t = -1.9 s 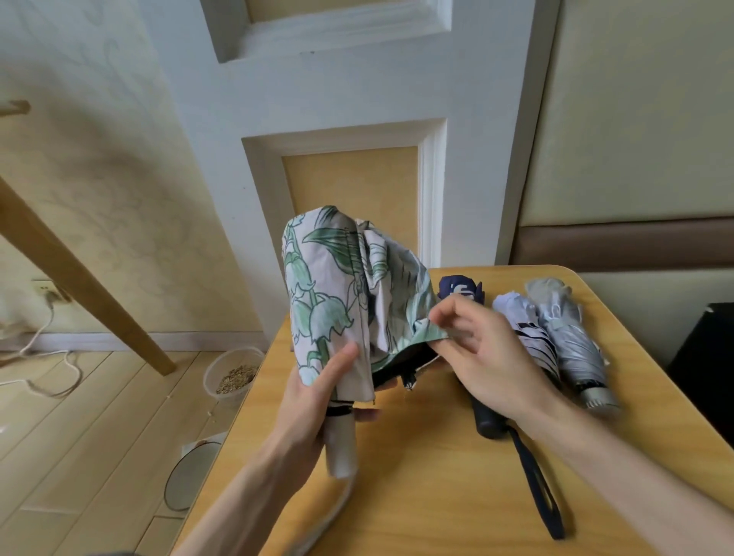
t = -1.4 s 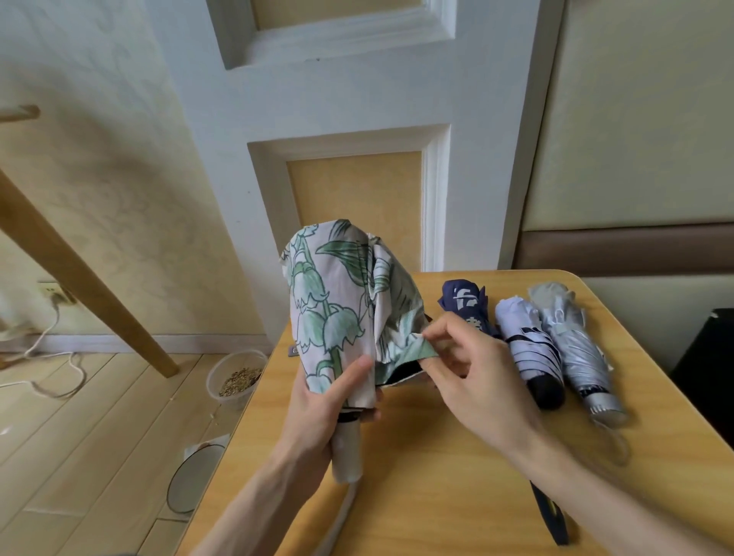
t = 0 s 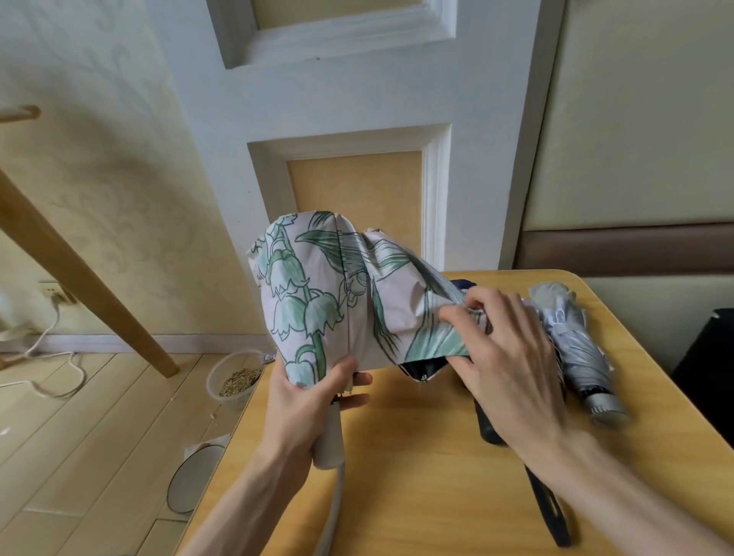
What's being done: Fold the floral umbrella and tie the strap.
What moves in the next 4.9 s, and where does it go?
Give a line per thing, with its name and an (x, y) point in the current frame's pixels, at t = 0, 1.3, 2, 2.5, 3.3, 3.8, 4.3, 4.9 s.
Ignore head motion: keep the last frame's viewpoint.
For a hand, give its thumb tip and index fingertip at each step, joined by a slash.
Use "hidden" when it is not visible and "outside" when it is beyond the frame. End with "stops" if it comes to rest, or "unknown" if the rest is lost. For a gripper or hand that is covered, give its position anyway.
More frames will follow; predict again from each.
left hand: (352, 359)/(339, 344) (370, 367)/(327, 331) (357, 360)/(338, 339) (382, 380)/(339, 332) (385, 378)/(347, 331) (346, 361)/(316, 332) (342, 362)/(301, 323) (346, 364)/(306, 332)
right hand: (458, 358)/(458, 318) (423, 338)/(397, 316) (431, 338)/(429, 348) (385, 380)/(390, 369) (385, 382)/(385, 369) (428, 346)/(443, 355) (499, 328)/(484, 296) (491, 343)/(493, 310)

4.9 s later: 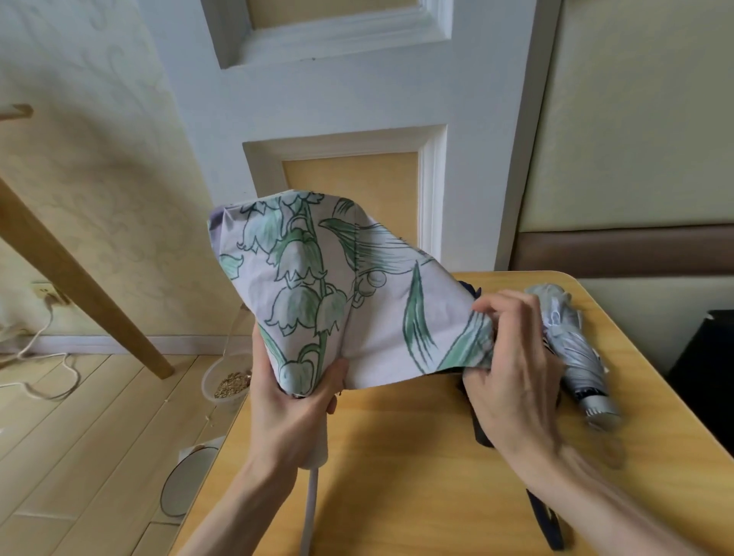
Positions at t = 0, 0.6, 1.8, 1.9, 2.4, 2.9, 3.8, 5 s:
white and green floral umbrella: (321, 310) (323, 315) (337, 326) (335, 322) (330, 316) (316, 310) (334, 320) (354, 348)
left hand: (340, 366)/(300, 334) (314, 371)/(298, 319) (320, 383)/(315, 328) (314, 375)/(309, 319) (315, 373)/(304, 327) (299, 364)/(286, 338) (335, 371)/(309, 322) (350, 351)/(357, 375)
right hand: (486, 346)/(487, 312) (452, 310)/(430, 282) (455, 333)/(441, 327) (469, 316)/(459, 320) (457, 322)/(441, 303) (503, 301)/(500, 307) (473, 290)/(473, 277) (341, 222)/(357, 235)

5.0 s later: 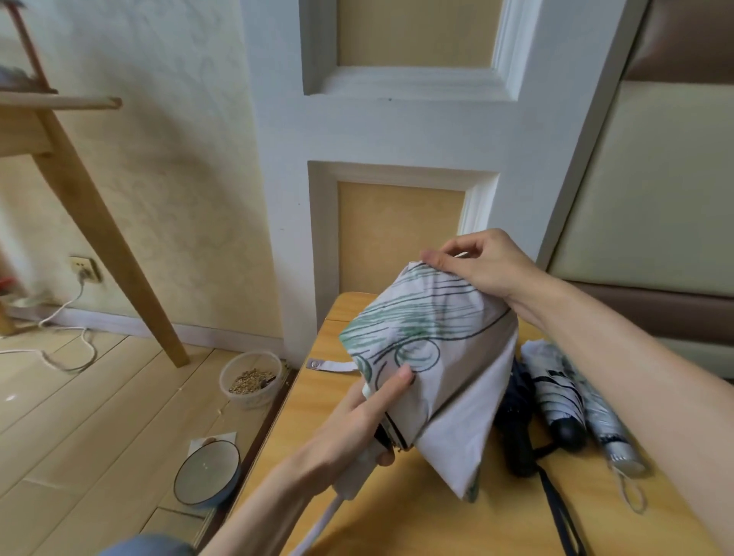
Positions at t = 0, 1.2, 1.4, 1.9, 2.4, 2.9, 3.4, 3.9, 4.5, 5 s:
white and green floral umbrella: (419, 367) (414, 345) (412, 349) (374, 329) (373, 333) (367, 327) (369, 324) (387, 340) (373, 329) (380, 330)
left hand: (421, 369)/(419, 392) (407, 369)/(400, 307) (408, 397)/(381, 304) (386, 359)/(364, 336) (385, 351)/(360, 333) (381, 353)/(349, 331) (377, 356)/(351, 314) (387, 373)/(370, 324) (373, 362)/(354, 321) (374, 367)/(359, 341)
right hand: (418, 253)/(427, 266) (432, 262)/(452, 267) (423, 267)/(438, 273) (438, 280)/(438, 267) (476, 333)/(464, 326) (519, 358)/(503, 329) (476, 321)/(462, 288) (447, 340)/(441, 329) (486, 304)/(472, 303) (497, 295)/(471, 316)

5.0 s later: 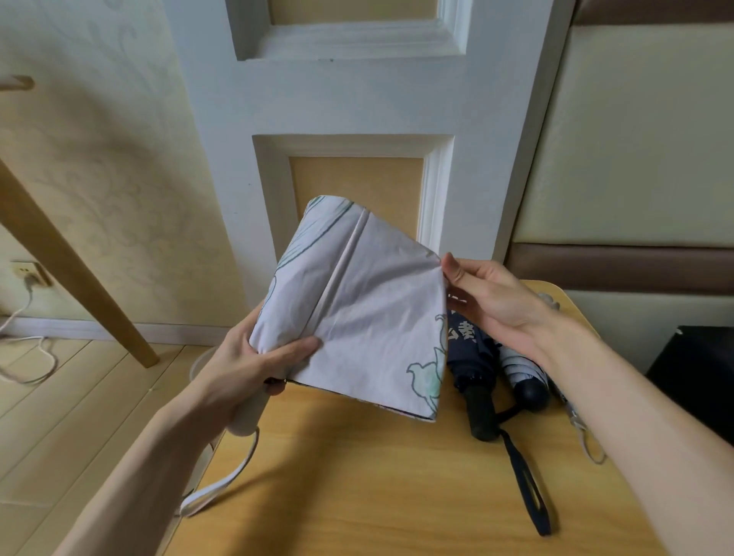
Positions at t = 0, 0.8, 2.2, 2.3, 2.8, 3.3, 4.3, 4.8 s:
white and green floral umbrella: (327, 307) (321, 307) (304, 289) (312, 293) (311, 297) (356, 333) (282, 284) (266, 281)
left hand: (321, 347)/(309, 321) (322, 344)/(307, 322) (305, 329)/(281, 302) (319, 335)/(291, 298) (314, 333)/(287, 287) (368, 409)/(343, 302) (313, 299)/(327, 333) (279, 288)/(306, 322)
right hand: (445, 259)/(424, 285) (427, 278)/(426, 275) (422, 259)/(415, 259) (415, 238)/(410, 259) (408, 263)/(414, 266) (365, 217)/(355, 204) (317, 322)/(297, 322) (322, 319)/(304, 320)

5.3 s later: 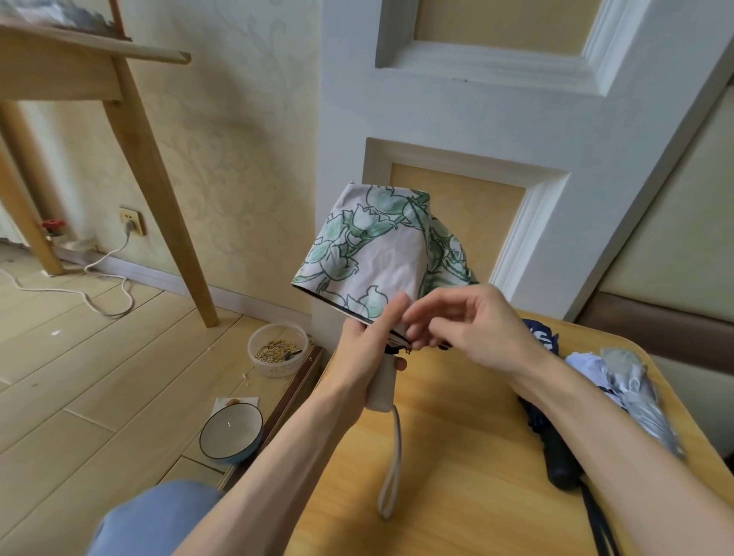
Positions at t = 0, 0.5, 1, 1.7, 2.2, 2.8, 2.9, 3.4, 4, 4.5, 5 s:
white and green floral umbrella: (384, 279) (445, 331) (461, 354) (446, 323) (443, 317) (445, 325) (447, 327) (440, 327) (455, 331) (477, 366) (478, 356)
left hand: (411, 296)/(416, 326) (447, 365)/(449, 362) (429, 340)/(451, 299) (450, 351)/(423, 353) (436, 335)/(416, 345) (432, 338)/(422, 351) (434, 340)/(424, 354) (431, 340)/(420, 354) (453, 353)/(419, 346) (480, 400)/(443, 392) (465, 379)/(421, 373)
right hand: (434, 324)/(409, 320) (464, 240)/(477, 247) (493, 272)/(494, 271) (511, 293)/(515, 284) (534, 362)/(518, 307) (602, 381)/(605, 381) (614, 388)/(602, 384) (587, 374)/(590, 378) (574, 344)/(569, 327) (536, 374)/(541, 363) (615, 341)/(594, 342)

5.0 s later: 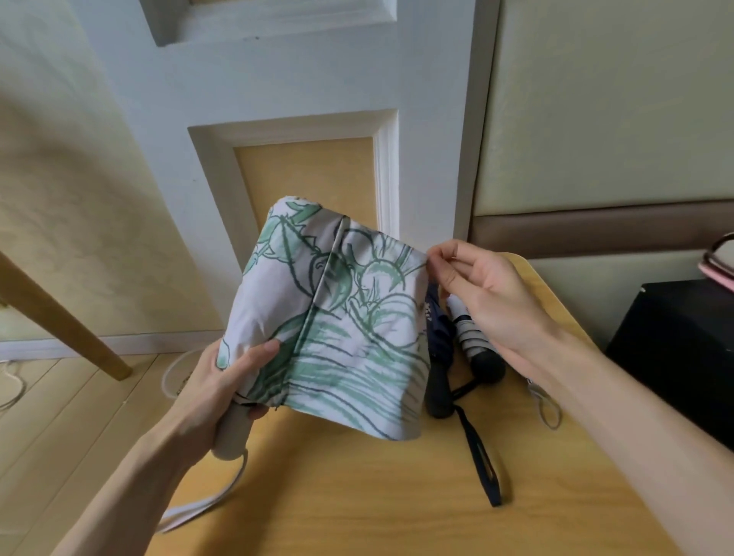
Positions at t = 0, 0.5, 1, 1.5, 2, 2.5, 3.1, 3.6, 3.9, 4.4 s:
white and green floral umbrella: (307, 324) (303, 330) (308, 329) (302, 324) (303, 315) (279, 301) (308, 329) (323, 349) (300, 333) (292, 326)
left hand: (285, 355)/(274, 359) (276, 365)/(274, 363) (278, 362)/(268, 359) (277, 355)/(264, 353) (278, 343)/(271, 348) (264, 329)/(257, 340) (296, 349)/(279, 356) (334, 413)/(315, 376) (276, 372)/(299, 374) (260, 371)/(281, 360)
right hand: (432, 264)/(418, 272) (445, 258)/(421, 263) (420, 303)/(426, 319) (440, 299)/(431, 295) (395, 336)/(396, 321) (386, 325)/(384, 317) (425, 287)/(418, 263) (291, 230)/(304, 230) (264, 225)/(281, 225) (280, 229)/(300, 227)

